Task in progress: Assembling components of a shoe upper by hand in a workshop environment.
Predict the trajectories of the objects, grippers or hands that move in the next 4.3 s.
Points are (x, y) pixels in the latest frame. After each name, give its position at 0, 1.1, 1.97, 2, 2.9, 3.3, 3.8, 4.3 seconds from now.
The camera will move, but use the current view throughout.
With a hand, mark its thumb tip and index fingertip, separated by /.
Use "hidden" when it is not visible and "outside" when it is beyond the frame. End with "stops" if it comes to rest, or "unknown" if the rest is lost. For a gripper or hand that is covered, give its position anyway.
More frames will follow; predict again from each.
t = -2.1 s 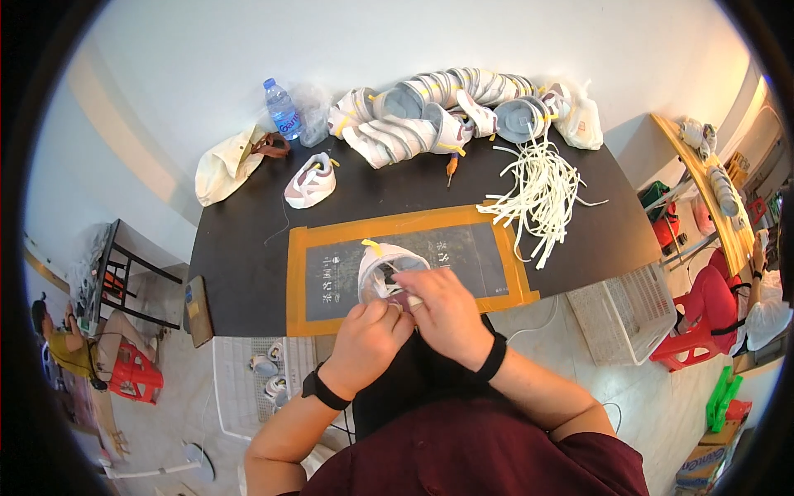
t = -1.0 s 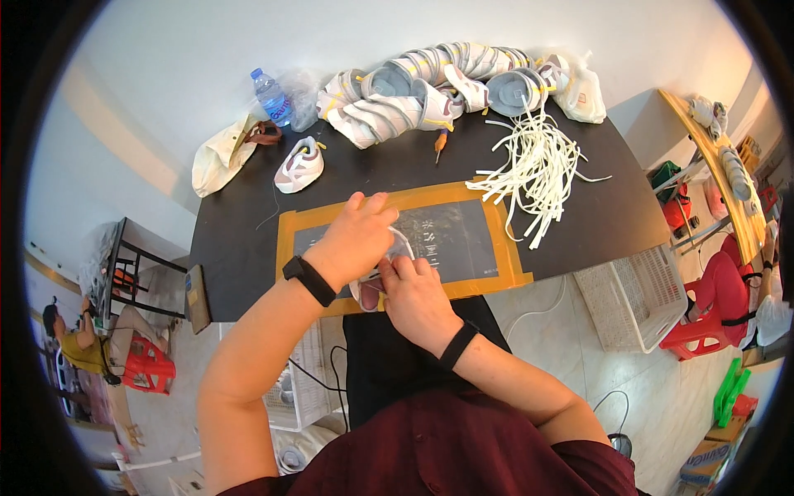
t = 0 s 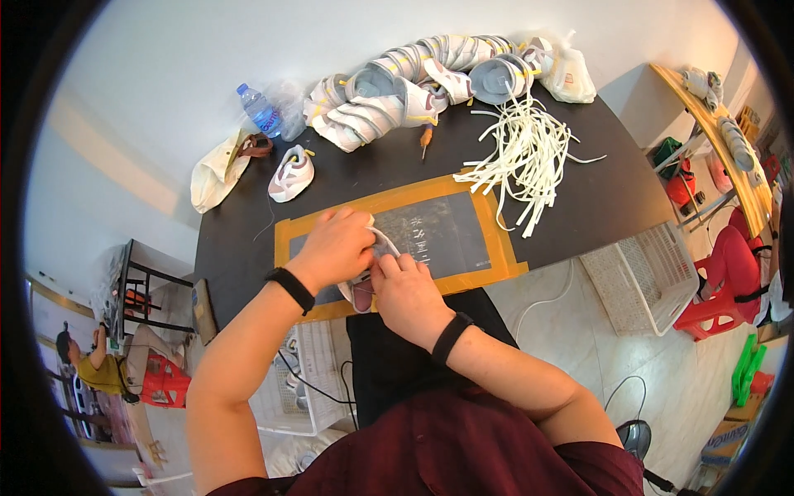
white and pink shoe upper: (367, 269) (366, 267) (356, 267) (356, 267) (364, 267) (356, 268) (346, 274) (355, 267)
left hand: (367, 253)/(364, 249) (370, 252)/(359, 246) (356, 248)/(348, 246) (355, 248)/(348, 247) (357, 245)/(351, 244) (346, 248)/(340, 247) (338, 256)/(336, 255) (348, 243)/(341, 243)
right hand: (384, 292)/(379, 272) (381, 291)/(376, 267) (373, 278)/(372, 263) (371, 277)/(371, 262) (378, 280)/(376, 264) (371, 284)/(359, 253) (356, 291)/(362, 275) (360, 294)/(368, 274)

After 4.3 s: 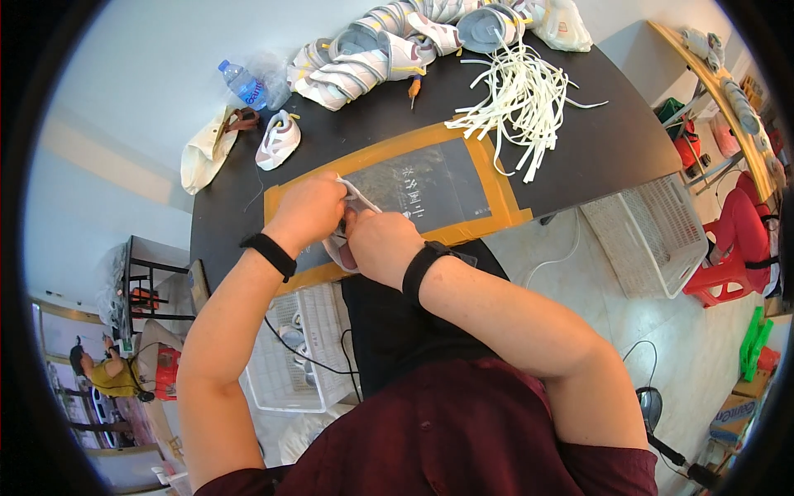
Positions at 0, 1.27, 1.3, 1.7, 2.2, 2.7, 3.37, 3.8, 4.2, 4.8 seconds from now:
left hand: (338, 202)/(331, 203) (327, 208)/(328, 209) (327, 208)/(328, 208) (330, 207)/(332, 208) (328, 208)/(341, 200) (323, 225)/(331, 215) (338, 232)/(335, 228) (335, 235)/(334, 232) (334, 236)/(333, 231) (339, 221)/(336, 216)
right hand: (353, 255)/(361, 233) (350, 255)/(349, 230) (350, 256)/(349, 230) (358, 247)/(357, 222) (364, 239)/(366, 218) (369, 262)/(361, 251) (372, 261)/(361, 240) (370, 261)/(359, 239) (369, 261)/(360, 239) (365, 257)/(358, 231)

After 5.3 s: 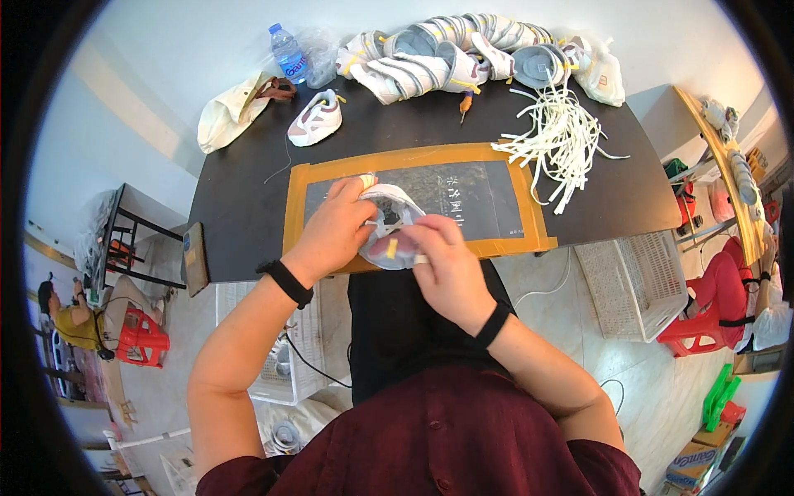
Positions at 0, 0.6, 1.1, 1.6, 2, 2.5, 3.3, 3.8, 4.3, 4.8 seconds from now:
white and pink shoe upper: (391, 227) (378, 251) (391, 299) (396, 339) (406, 348) (420, 362) (446, 362) (450, 370) (451, 374) (448, 378)
thin metal lacing hook: hidden hidden (446, 241) (436, 277) (429, 283) (427, 294) (464, 321) (466, 334) (466, 339) (466, 346)
left hand: (367, 231)/(371, 220) (369, 245)/(385, 226) (378, 320)/(389, 278) (411, 355)/(423, 309) (416, 345)/(435, 322) (406, 328)/(419, 304) (417, 354)/(430, 337) (418, 357)/(433, 342) (418, 363)/(435, 350) (419, 369)/(438, 356)
right hand: (419, 264)/(406, 234) (417, 230)/(419, 208) (415, 249)/(415, 257) (412, 294)/(416, 301) (412, 306)/(417, 303) (422, 308)/(420, 324) (463, 345)/(446, 344) (461, 370)/(447, 368) (459, 373)/(443, 369) (455, 377)/(449, 374)

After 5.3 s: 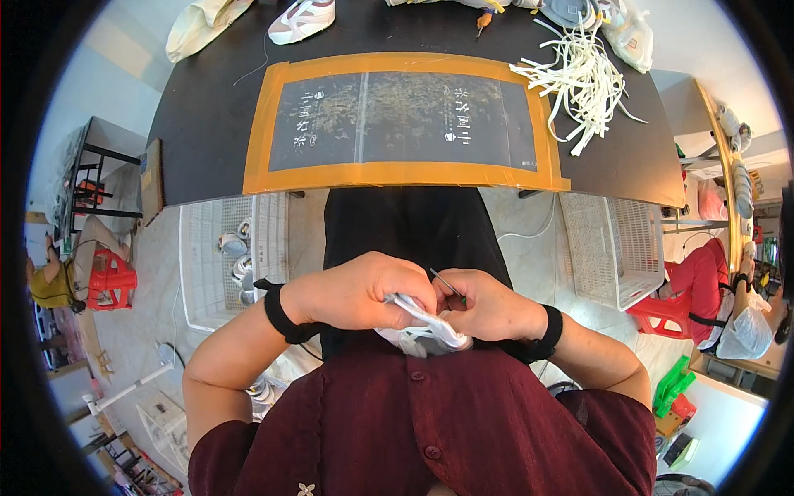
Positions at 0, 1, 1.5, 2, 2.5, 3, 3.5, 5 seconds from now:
white and pink shoe upper: (426, 327) (418, 287) (423, 258) (443, 260) (409, 120) (419, 122) (418, 124) (404, 118)
thin metal lacing hook: (443, 281) (483, 245) (488, 227) (518, 228) hidden hidden hidden hidden
left hand: (411, 326)/(429, 313) (425, 250)/(441, 224) (389, 260)/(390, 214) (396, 294)/(424, 302) (372, 152)/(383, 133) (390, 132)/(398, 125) (386, 134)/(395, 122) (388, 127)/(376, 127)
right hand: (435, 324)/(431, 311) (462, 278)/(457, 271) (468, 250)/(456, 240) (476, 272)/(453, 205) (454, 167)/(443, 153) (438, 173)/(429, 154) (417, 173)/(409, 135) (415, 178)/(409, 145)

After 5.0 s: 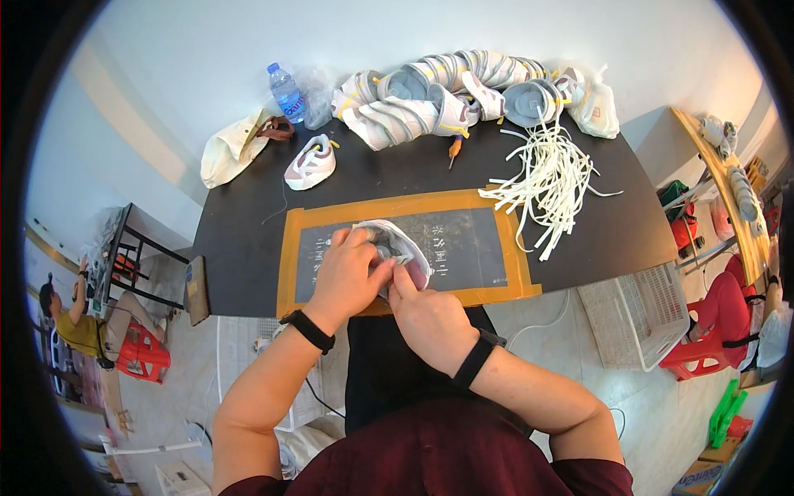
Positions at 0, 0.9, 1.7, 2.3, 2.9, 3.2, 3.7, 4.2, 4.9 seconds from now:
white and pink shoe upper: (395, 257) (395, 253) (401, 254) (403, 249) (399, 247) (397, 247) (393, 246) (392, 243) (394, 334)
left hand: (383, 265)/(374, 266) (377, 261)/(378, 255) (374, 262)/(378, 252) (374, 252)/(382, 246) (375, 240)/(376, 235) (373, 248)/(374, 244) (374, 238)/(371, 237) (370, 245)/(371, 244) (362, 303)/(369, 322)
right hand: (408, 305)/(401, 279) (392, 303)/(393, 265) (390, 297)/(389, 259) (387, 294)/(391, 261) (393, 290)/(387, 254) (394, 288)/(387, 255) (395, 288)/(384, 251) (389, 288)/(385, 253) (436, 340)/(429, 291)

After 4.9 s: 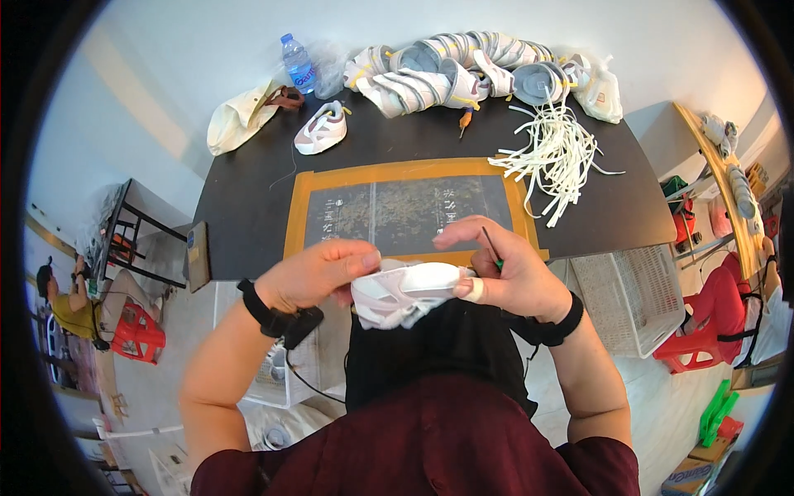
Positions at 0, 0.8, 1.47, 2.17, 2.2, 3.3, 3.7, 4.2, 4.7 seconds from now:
white and pink shoe upper: (404, 293) (428, 326) (415, 333) (238, 333) (238, 333) hidden hidden hidden hidden
white and pink shoe upper: (321, 129) (321, 129) (321, 129) (321, 129) (321, 129) (351, 174) (384, 271) (403, 284) (400, 266)
thin metal lacing hook: (493, 249) (467, 294) (420, 307) hidden hidden (491, 268) hidden hidden hidden
left hand: (375, 255)/(380, 279) (387, 295)/(398, 289) (408, 361)/(402, 320) (214, 325)/(200, 316) (212, 320)/(199, 310) (354, 232)/(361, 222) (382, 338)/(382, 332) (341, 275)/(335, 251) (388, 277)/(396, 264)
right hand: (452, 293)/(445, 244) (451, 308)/(424, 300) (419, 314)/(401, 328) (400, 345)/(392, 343) (400, 345)/(394, 343) (465, 275)/(469, 251) (401, 285)/(400, 222) (420, 277)/(424, 233) (503, 236)/(507, 221)

